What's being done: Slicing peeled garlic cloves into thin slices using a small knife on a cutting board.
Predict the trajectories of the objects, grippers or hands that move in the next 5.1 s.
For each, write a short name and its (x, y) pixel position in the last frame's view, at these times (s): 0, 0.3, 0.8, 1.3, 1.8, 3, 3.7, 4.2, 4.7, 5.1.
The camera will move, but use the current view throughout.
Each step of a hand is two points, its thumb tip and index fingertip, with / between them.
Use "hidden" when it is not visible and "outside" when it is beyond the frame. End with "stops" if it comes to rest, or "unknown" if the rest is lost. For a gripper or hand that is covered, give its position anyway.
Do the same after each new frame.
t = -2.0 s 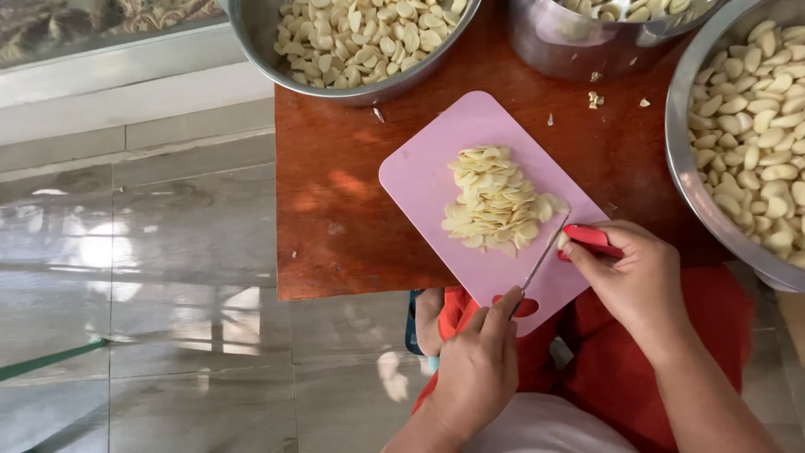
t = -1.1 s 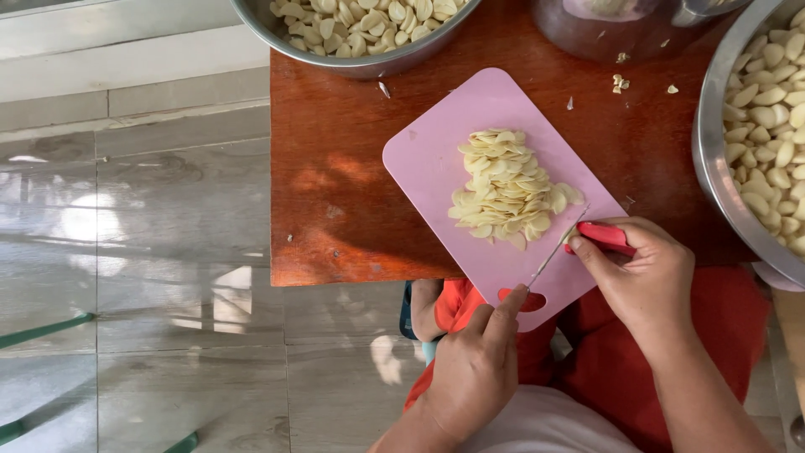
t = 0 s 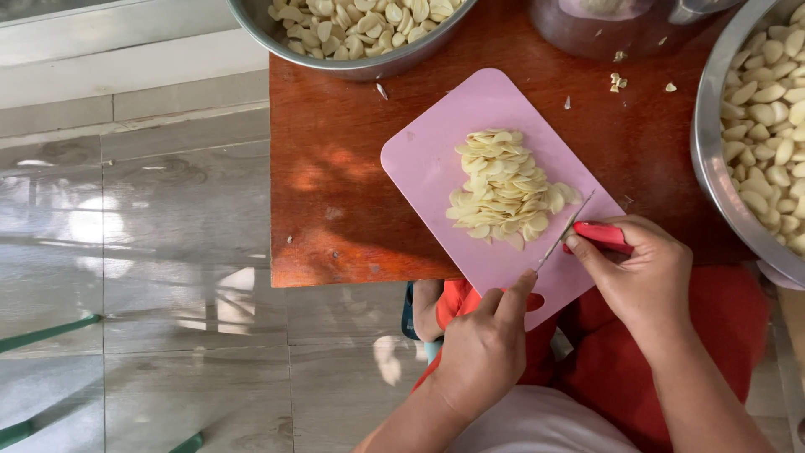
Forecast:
small paring knife: (547, 255) (541, 264) (543, 265) (544, 263) (548, 256) (544, 260) (535, 270) (535, 272) (538, 268) (543, 257)
left hand: (506, 316)/(527, 273) (496, 328)/(523, 284) (495, 330)/(520, 288) (495, 328)/(522, 285) (506, 318)/(528, 274) (497, 324)/(521, 284) (482, 323)/(511, 288) (483, 326)/(511, 293) (485, 320)/(515, 287) (497, 320)/(522, 277)

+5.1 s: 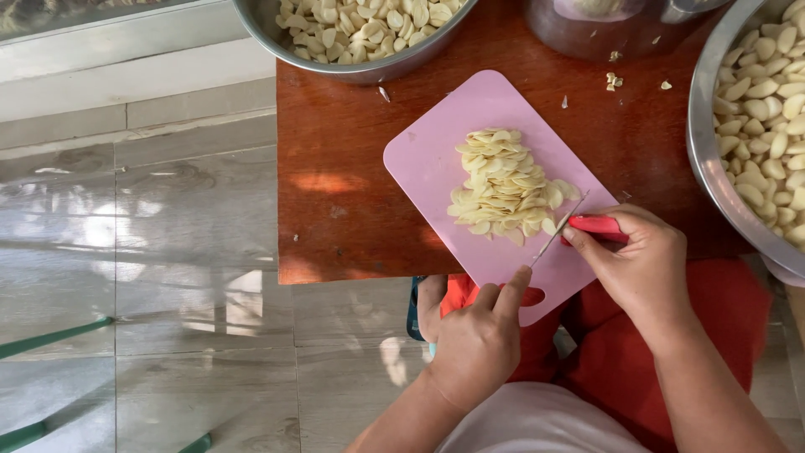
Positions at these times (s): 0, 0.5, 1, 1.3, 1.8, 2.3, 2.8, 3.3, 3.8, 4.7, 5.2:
small paring knife: (542, 250) (538, 256) (535, 260) (536, 259) (544, 250) (538, 256) (533, 263) (539, 256) (540, 249) (523, 256) (520, 258)
left hand: (498, 313)/(522, 271) (486, 312)/(516, 276) (486, 316)/(512, 280) (487, 314)/(513, 279) (499, 311)/(523, 269) (482, 309)/(515, 277) (484, 316)/(511, 283) (494, 317)/(521, 277) (489, 305)/(521, 267) (492, 305)/(504, 271) (488, 302)/(501, 273)
right hand: (568, 230)/(576, 223) (566, 229)/(576, 223) (568, 230)/(577, 223) (569, 230)/(576, 222) (569, 229)/(578, 223) (565, 230)/(576, 223) (567, 230)/(577, 224) (567, 229)/(578, 224) (566, 229)/(578, 223) (571, 235)/(576, 222) outside

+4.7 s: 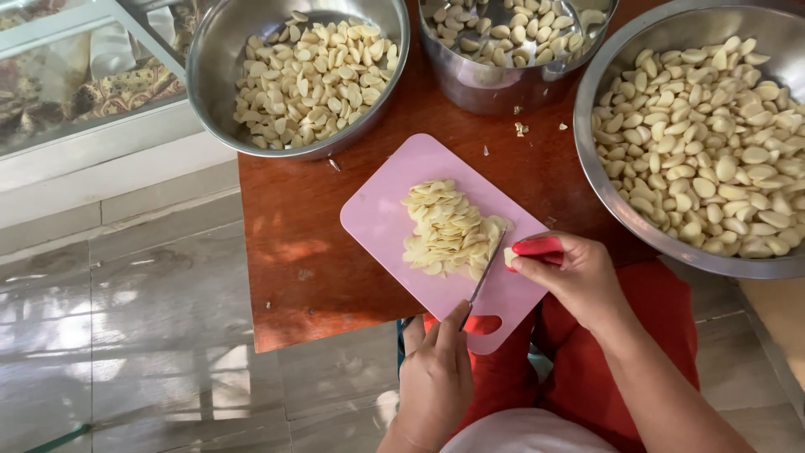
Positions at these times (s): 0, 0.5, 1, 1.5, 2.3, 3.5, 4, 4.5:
peeled garlic clove: hidden hidden hidden (662, 141) (509, 263) (502, 262) stops
left hand: (458, 339)/(463, 306) (455, 337)/(461, 308) (452, 338)/(457, 306) (451, 345)/(458, 312) (469, 351)/(469, 316) (463, 343)/(469, 310) (439, 342)/(462, 310) (442, 348)/(462, 314)
right hand: (512, 264)/(515, 251) (370, 34)/outside (685, 150)/(670, 141) (678, 158)/(672, 131) (512, 269)/(511, 253) (506, 265)/(509, 255) stops

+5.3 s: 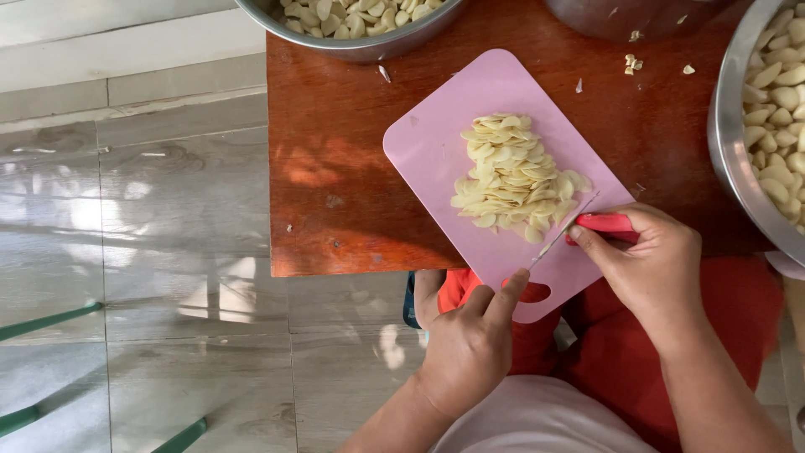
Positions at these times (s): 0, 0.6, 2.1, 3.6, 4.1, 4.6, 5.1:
left hand: (480, 304)/(519, 272) (477, 301)/(511, 270) (499, 308)/(526, 268) (495, 312)/(525, 269) (481, 313)/(514, 274) (484, 315)/(511, 279) (488, 311)/(514, 275)

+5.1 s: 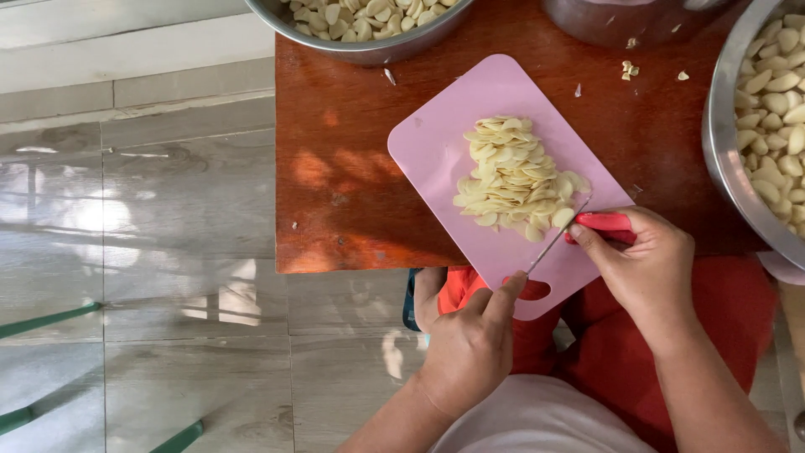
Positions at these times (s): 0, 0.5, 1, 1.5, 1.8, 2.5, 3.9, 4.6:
small paring knife: (541, 255) (547, 249) (539, 256) (540, 256) (542, 256) (552, 241) (515, 254) (518, 255)
left hand: (489, 308)/(515, 272) (502, 312)/(528, 269) (483, 312)/(513, 274) (495, 317)/(515, 276) (495, 318)/(517, 276) (505, 309)/(531, 261) (475, 295)/(491, 265) (481, 294)/(496, 264)
right hand: (571, 227)/(582, 220) (572, 226)/(583, 219) (572, 226)/(584, 220) (572, 226)/(585, 220) (572, 226)/(584, 220) (570, 225)/(583, 219) outside (750, 163)/(747, 142)

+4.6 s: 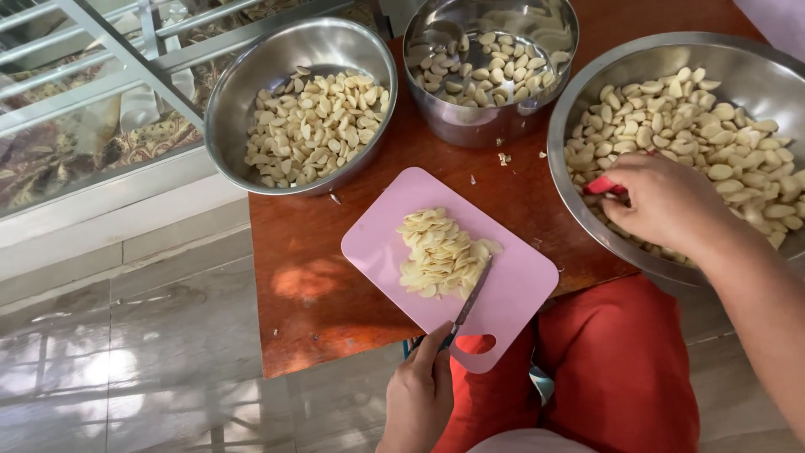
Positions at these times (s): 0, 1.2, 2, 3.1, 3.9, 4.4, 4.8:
small paring knife: (463, 315) (463, 317) (475, 314) (478, 312) (482, 305) (478, 308) (477, 311)
left hand: (441, 357)/(448, 326) (442, 361)/(452, 331) (460, 366)/(461, 331) (455, 375)/(463, 334) (458, 370)/(468, 327) (451, 375)/(463, 332) (448, 381)/(461, 336)
right hand: (606, 205)/(601, 190) (493, 291)/(494, 277) (492, 285)/(499, 275) stops

